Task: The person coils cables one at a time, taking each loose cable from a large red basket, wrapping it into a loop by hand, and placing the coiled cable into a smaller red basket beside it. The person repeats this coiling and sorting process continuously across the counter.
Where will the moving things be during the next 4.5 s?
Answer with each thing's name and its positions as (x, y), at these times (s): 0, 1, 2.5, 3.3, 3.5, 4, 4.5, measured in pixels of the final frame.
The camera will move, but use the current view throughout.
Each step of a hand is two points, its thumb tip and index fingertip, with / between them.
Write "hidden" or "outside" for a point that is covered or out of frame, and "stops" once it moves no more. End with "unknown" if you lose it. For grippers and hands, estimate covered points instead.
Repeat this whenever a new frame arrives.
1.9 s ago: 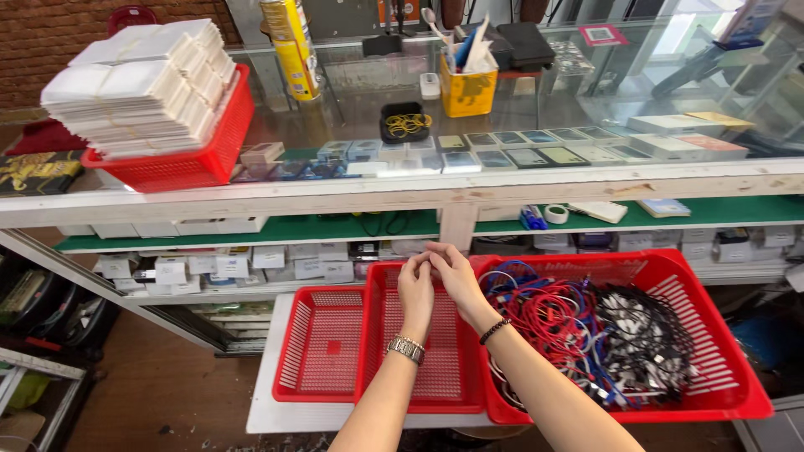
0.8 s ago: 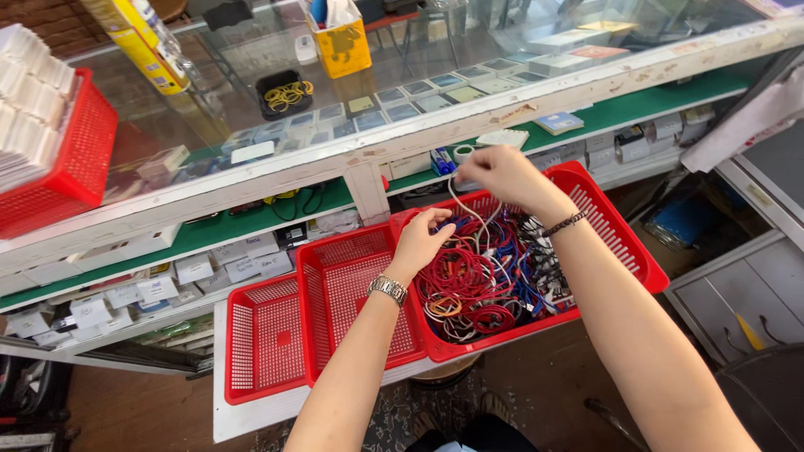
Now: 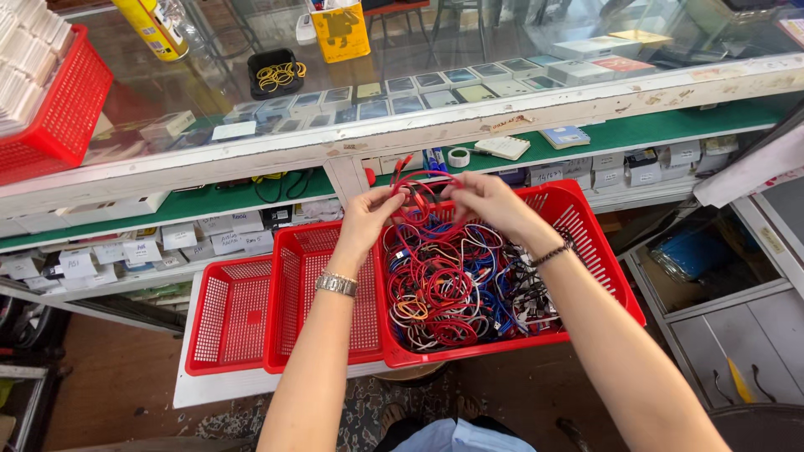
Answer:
red cable: (425, 195) (426, 143) (418, 210) (386, 232) (349, 192) (400, 212) (369, 197)
left hand: (401, 199)/(407, 193) (403, 193)/(390, 176) (390, 229)/(383, 211) (352, 177)/(364, 186) (310, 179)/(325, 182) (394, 205)/(401, 219) (360, 178)/(378, 184)
right hand: (454, 198)/(446, 199) (477, 148)/(461, 157) (447, 214)/(444, 224) (406, 244)/(410, 255) (471, 225)/(486, 245) (417, 216)/(408, 217) (374, 286)/(360, 292)

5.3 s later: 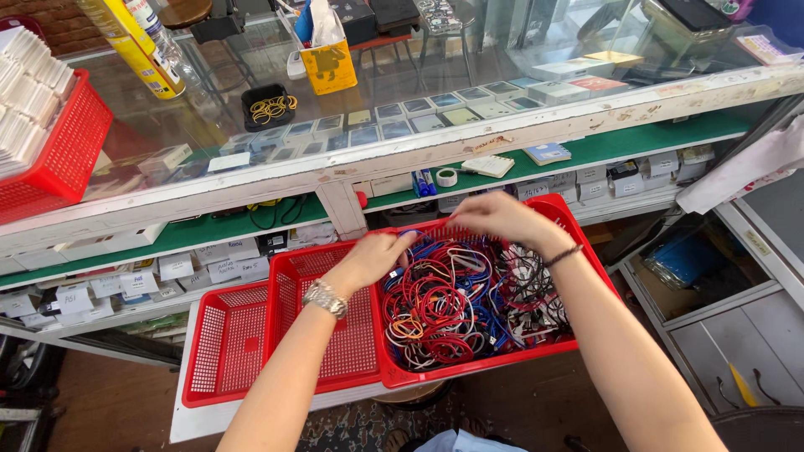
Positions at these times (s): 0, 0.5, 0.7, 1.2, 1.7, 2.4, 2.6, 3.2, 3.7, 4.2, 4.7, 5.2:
red cable: (427, 229) (438, 246) (426, 231) (415, 256) (397, 264) (326, 275) (321, 280) (297, 278) (313, 279) (308, 286) stops
left hand: (411, 239)/(400, 256) (429, 252)/(416, 279) (404, 209)/(416, 225) (397, 234)/(411, 259) (392, 248)/(401, 278) (331, 259)/(339, 265) (309, 266)/(328, 270) (292, 277)/(305, 278) (302, 273)/(307, 277) (320, 293)/(308, 284) (336, 314)/(322, 290) (347, 247)/(338, 230)
right hand: (457, 221)/(449, 224) (457, 246)/(451, 248) (446, 237)/(436, 239) (450, 229)/(444, 230) (428, 219)/(422, 223) (349, 284)/(343, 280) (322, 299)/(324, 285) (299, 284)/(306, 282) (318, 285)/(325, 283) (315, 289)/(321, 293) (319, 283)/(312, 278) (393, 235)/(397, 231)

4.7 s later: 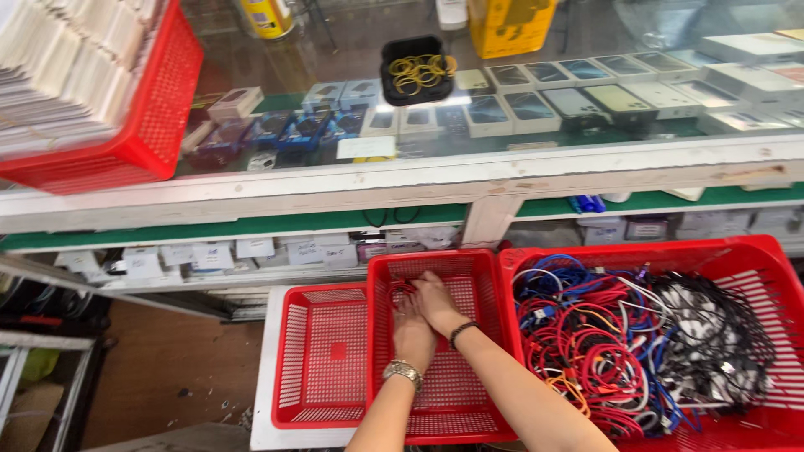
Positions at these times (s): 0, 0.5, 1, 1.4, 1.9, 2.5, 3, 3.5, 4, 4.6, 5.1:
red cable: hidden hidden hidden (609, 238) (677, 275) (552, 276) (564, 279) (606, 256) (573, 267) (564, 283) (688, 247)
white cable: hidden (519, 277) (651, 273) (648, 280) (643, 290) (636, 302) stops
left hand: (426, 322)/(413, 290) (471, 262)/(460, 237) (558, 300)/(551, 286) (585, 240)/(589, 232) (633, 290)/(619, 278) (527, 244)/(530, 259) (550, 255)/(555, 272) (507, 263)/(507, 262) (563, 269)/(571, 246) (515, 241)/(518, 224) (556, 289)/(554, 298)
right hand: (414, 285)/(405, 277) (533, 257)/(533, 249) (675, 261)/(687, 260) (634, 288)/(623, 304) (747, 232)/(729, 256) (745, 292)/(727, 299) (603, 305)/(588, 314) (759, 236)/(746, 232) (610, 273)/(598, 251) (618, 378)/(624, 386) outside

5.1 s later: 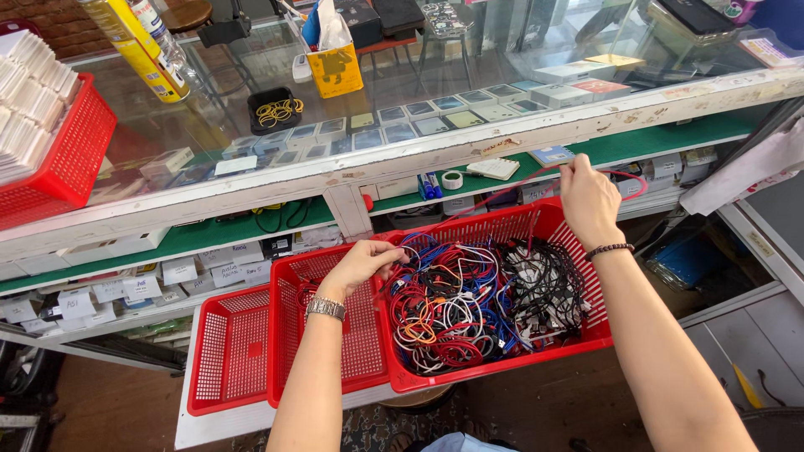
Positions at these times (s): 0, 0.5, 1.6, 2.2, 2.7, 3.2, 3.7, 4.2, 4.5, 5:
red cable: (484, 203) (423, 225) (398, 234) (403, 214) (460, 213) (406, 240) (409, 242) (417, 242) (387, 229) (371, 245)
left hand: (403, 251)/(408, 261) (406, 250)/(409, 272) (395, 215)/(397, 222) (422, 219)/(412, 219) (380, 236)/(372, 238) (391, 216)/(398, 226) (388, 226)/(400, 237) (397, 223)/(404, 244) (408, 229)/(403, 240) (376, 236)/(381, 247)
right hand: (559, 169)/(568, 173) (455, 195)/(456, 196) (438, 274)/(435, 278) (459, 256)/(453, 266) (576, 187)/(576, 181) (414, 270)/(407, 267) (439, 233)/(432, 234) (440, 242)/(432, 245) (425, 265)/(418, 266) (384, 300)/(380, 296)

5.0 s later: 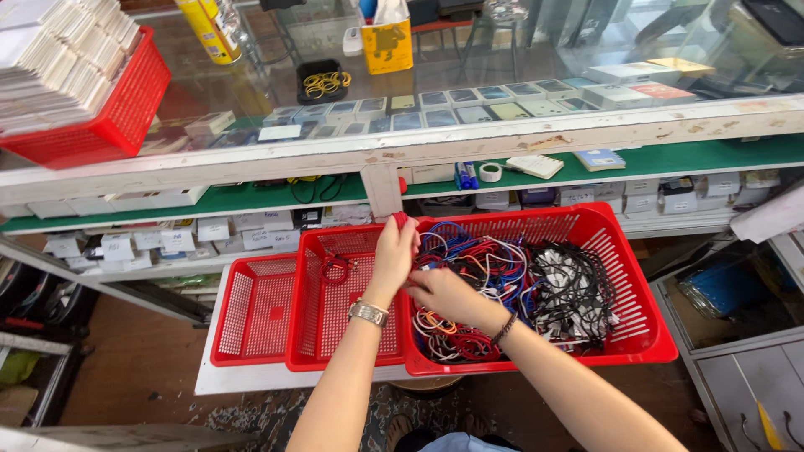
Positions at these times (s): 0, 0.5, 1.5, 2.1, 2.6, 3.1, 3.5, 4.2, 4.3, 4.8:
red cable: (403, 229) (357, 290) (340, 264) (336, 270) stops
red cable: hidden hidden hidden hidden hidden hidden hidden (503, 186) (493, 209) (470, 222)
white cable: hidden (505, 251) (505, 251) hidden hidden (521, 227) (555, 247) (556, 275) (556, 275) hidden
left hand: (409, 221)/(413, 232) (351, 248)/(361, 286) (346, 290)/(339, 263) (377, 245)/(373, 230) (429, 238)/(430, 234) (468, 253)/(465, 225) (462, 270)/(458, 262) (441, 208)/(448, 197) (457, 200)/(476, 197) (450, 227)/(461, 223)
right hand: (409, 285)/(405, 281) (362, 280)/(350, 269) (341, 260)/(350, 253) (450, 237)/(451, 238) (475, 233)/(484, 221) (523, 158)/(510, 169) (576, 204)/(567, 213) (511, 174)/(508, 173) (503, 185)/(499, 182) (492, 219)/(488, 219)

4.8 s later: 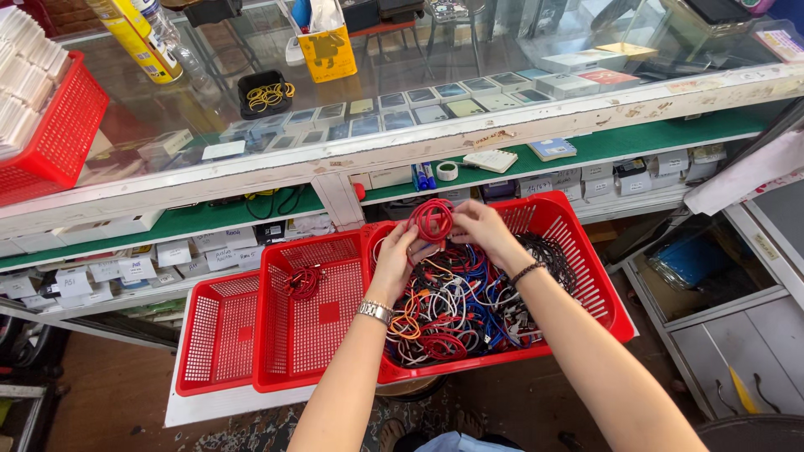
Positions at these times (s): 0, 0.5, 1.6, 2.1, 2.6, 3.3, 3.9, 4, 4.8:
red cable: (432, 220) (460, 227) (406, 226) (395, 231) (476, 173) (399, 228) (378, 215) (373, 223) (392, 225)
left hand: (412, 227)/(423, 222) (443, 215)/(441, 203) (391, 205)/(412, 229) (360, 229)/(369, 240) (352, 217)/(369, 224) (387, 212)/(404, 224) (354, 206)/(369, 208) (356, 197)/(372, 201) (414, 237)/(401, 238)
right hand: (453, 215)/(450, 216) (456, 205)/(453, 191) (433, 206)/(426, 204) (419, 222)/(417, 221) (516, 139)/(512, 149) (488, 218)/(495, 186) (407, 221)/(401, 223) (381, 267)/(375, 274) (422, 255)/(421, 266)

